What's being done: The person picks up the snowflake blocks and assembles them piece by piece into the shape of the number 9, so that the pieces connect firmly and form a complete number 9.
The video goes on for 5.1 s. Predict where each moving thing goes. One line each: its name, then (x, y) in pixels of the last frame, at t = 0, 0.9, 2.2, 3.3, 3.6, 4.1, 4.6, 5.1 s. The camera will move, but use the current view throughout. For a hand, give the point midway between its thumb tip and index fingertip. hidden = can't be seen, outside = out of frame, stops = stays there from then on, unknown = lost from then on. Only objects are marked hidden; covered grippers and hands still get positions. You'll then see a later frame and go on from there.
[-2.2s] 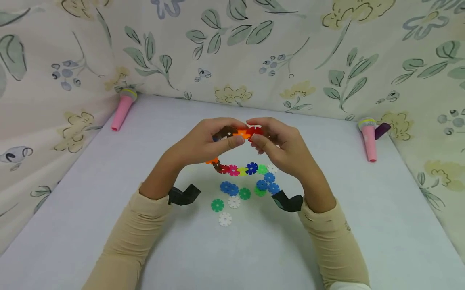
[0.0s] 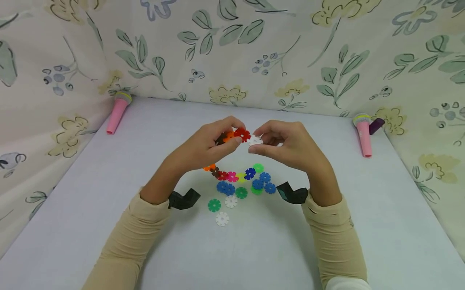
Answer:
multicolored snowflake block chain: (225, 165) (226, 158) (222, 167) (218, 156) (212, 154) (207, 153) (218, 159) (228, 160)
red snowflake block: (243, 135) (231, 130) (225, 131) (208, 125) (198, 123) (194, 125) (204, 129) (212, 132)
white snowflake block: (255, 142) (242, 132) (237, 134) (221, 124) (209, 122) (203, 123) (214, 126) (221, 128)
light green snowflake block: (258, 168) (258, 168) (249, 134) (233, 123) (221, 119) (215, 120) (225, 125) (233, 125)
blue snowflake block: (229, 189) (229, 189) (229, 189) (229, 189) (229, 189) (233, 176) (237, 135) (240, 132)
left hand: (242, 137) (237, 132) (239, 136) (225, 125) (216, 118) (214, 122) (225, 125) (235, 125)
right hand: (254, 147) (255, 137) (250, 134) (255, 147) (236, 185) (234, 179) (239, 133) (242, 129)

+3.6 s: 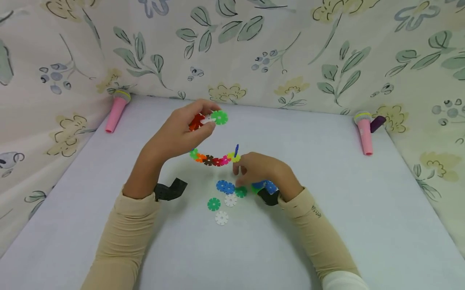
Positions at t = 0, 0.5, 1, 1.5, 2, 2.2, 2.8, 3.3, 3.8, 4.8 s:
multicolored snowflake block chain: (211, 153) (206, 152) (218, 158) (227, 159) (225, 153) (220, 149) (218, 147) (219, 151) (224, 155) (233, 160)
red snowflake block: (197, 122) (193, 123) (203, 128) (211, 131) (207, 128) (197, 125) hidden hidden hidden hidden
white snowflake block: (208, 121) (202, 122) (213, 125) (220, 127) (217, 125) (204, 122) (201, 125) hidden hidden hidden
light green snowflake block: (219, 118) (214, 119) (223, 124) (232, 124) (226, 120) (213, 116) (208, 117) (212, 120) (220, 127) (225, 129)
blue snowflake block: (229, 188) (233, 175) (235, 134) (237, 131) (237, 122) (224, 118) (218, 118) (222, 123) (231, 131) (237, 132)
dark green snowflake block: (241, 192) (241, 192) (241, 192) (241, 192) (241, 192) (241, 192) (236, 192) (240, 137) (244, 133) (247, 135)
left hand: (215, 117) (213, 121) (224, 123) (234, 124) (229, 122) (218, 118) (223, 120) (226, 124) (233, 132) (239, 134)
right hand: (236, 184) (234, 178) (238, 132) (241, 127) (253, 116) (255, 140) (239, 193) (241, 145) (244, 135) (244, 133)

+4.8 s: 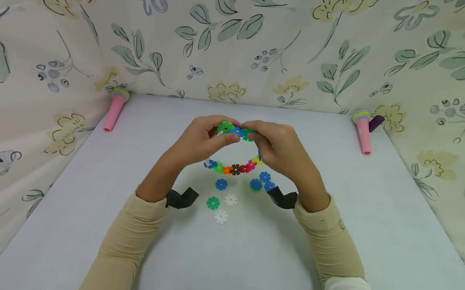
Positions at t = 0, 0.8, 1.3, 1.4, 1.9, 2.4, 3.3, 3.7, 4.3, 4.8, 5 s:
multicolored snowflake block chain: (232, 159) (236, 143) (239, 143) (240, 142) (241, 144) (242, 147) (223, 136) (224, 136) (237, 144) (235, 150) (229, 140)
light green snowflake block: (225, 128) (209, 110) (215, 118) (215, 118) (217, 122) (221, 121) (203, 127) (204, 126) hidden hidden hidden
blue snowflake block: (237, 131) (223, 107) (229, 113) (228, 113) (232, 115) (232, 116) (216, 124) (214, 121) (225, 132) (217, 130) (214, 130)
dark green snowflake block: (248, 135) (235, 105) (240, 111) (239, 110) (243, 113) (243, 112) (227, 127) (228, 123) (226, 126) (225, 128) (221, 128)
blue snowflake block: (221, 184) (221, 184) (221, 184) (221, 184) (221, 184) (221, 184) (224, 191) (238, 146) (249, 137) (239, 128) (230, 118)
left hand: (239, 133) (224, 109) (233, 110) (233, 111) (236, 113) (237, 113) (223, 127) (226, 124) (239, 135) (228, 127) (221, 120)
right hand: (244, 132) (254, 124) (254, 123) (255, 121) (254, 125) (252, 119) (224, 193) (236, 151) (250, 132) (247, 139) (234, 185)

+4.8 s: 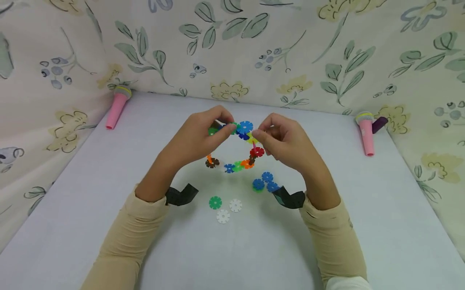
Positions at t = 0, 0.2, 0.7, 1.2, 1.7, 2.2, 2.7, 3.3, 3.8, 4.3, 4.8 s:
multicolored snowflake block chain: (240, 150) (234, 140) (226, 150) (224, 150) (230, 155) (229, 161) (230, 161) (233, 160) (235, 161) (246, 158) (246, 160)
blue snowflake block: (222, 130) (219, 129) (211, 128) (209, 128) (214, 135) (218, 141) (218, 141) hidden hidden hidden hidden
dark green snowflake block: (232, 128) (229, 128) (222, 127) (221, 127) (227, 134) (228, 141) (229, 142) (220, 137) (223, 139) hidden hidden
blue snowflake block: (245, 128) (236, 118) (232, 127) (230, 127) (238, 136) (238, 145) (240, 145) (230, 138) (234, 139) (241, 141) hidden
dark green snowflake block: (215, 202) (215, 202) (213, 201) (226, 180) (253, 138) (251, 143) (252, 144) (243, 135) (247, 139) (255, 140) (256, 143)
blue snowflake block: (259, 184) (259, 184) (259, 184) (259, 184) (259, 184) (259, 184) (259, 184) (257, 184) (266, 157) (271, 144) (267, 144)
left hand: (233, 126) (226, 119) (234, 129) (233, 130) (238, 139) (240, 147) (242, 149) (236, 140) (242, 140) (251, 147) (254, 148)
right hand: (251, 140) (238, 186) (212, 207) (227, 185) (254, 142) (250, 147) (250, 151) (256, 179) (264, 165) (278, 153) (273, 152)

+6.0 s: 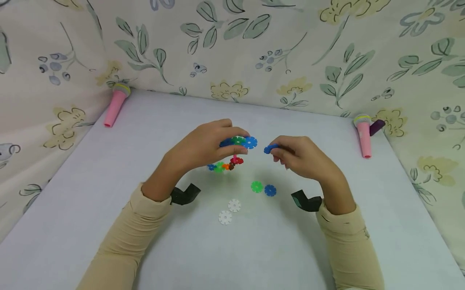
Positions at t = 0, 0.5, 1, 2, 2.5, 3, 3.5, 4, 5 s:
multicolored snowflake block chain: (232, 157) (233, 161) (235, 160) (238, 159) (241, 160) (241, 161) (236, 158) (241, 153) (228, 182)
dark green snowflake block: (239, 141) (241, 145) (242, 143) (240, 138) (242, 135) (244, 138) (234, 138) (230, 131) hidden
blue snowflake block: (270, 148) (265, 148) (266, 146) (269, 139) (273, 137) (268, 138) (260, 137) (247, 119) (254, 145)
light green snowflake block: (256, 187) (256, 187) (256, 187) (256, 187) (256, 187) (256, 187) (256, 187) (256, 186) (267, 144)
left hand: (247, 147) (249, 152) (250, 150) (250, 145) (252, 143) (254, 146) (249, 140) (244, 131) (254, 150)
right hand: (270, 155) (272, 154) (270, 152) (273, 146) (275, 139) (267, 142) (254, 156) (257, 188) (273, 143)

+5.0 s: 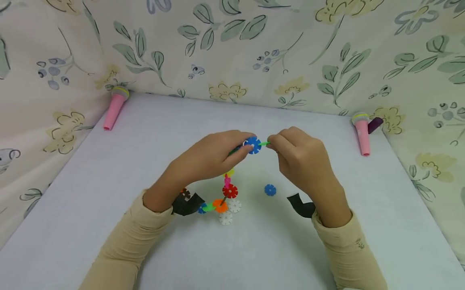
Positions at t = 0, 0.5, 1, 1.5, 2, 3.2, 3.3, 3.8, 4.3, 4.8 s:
multicolored snowflake block chain: (227, 182) (234, 171) (232, 158) (226, 159) (225, 162) (217, 163) (214, 163) (211, 159) (217, 169) (224, 174)
blue snowflake block: (252, 145) (249, 141) (239, 128) (242, 135) (243, 138) hidden hidden hidden hidden hidden
light green snowflake block: (264, 143) (263, 137) (251, 124) (254, 135) (255, 138) (232, 115) (230, 116) hidden hidden hidden
blue snowflake block: (270, 190) (270, 190) (268, 189) (272, 135) (271, 135) (240, 108) (238, 111) (226, 107) (245, 127) (255, 137)
white snowflake block: (226, 217) (226, 217) (226, 217) (226, 217) (226, 217) (226, 217) (226, 217) (229, 223) (262, 150) (271, 144)
left hand: (252, 150) (251, 146) (247, 133) (250, 141) (252, 144) (235, 118) (233, 117) (222, 113) (240, 133) (249, 141)
right hand: (271, 143) (266, 142) (270, 191) (272, 137) (270, 132) (235, 204) (231, 211) (229, 225) (260, 150) (274, 141)

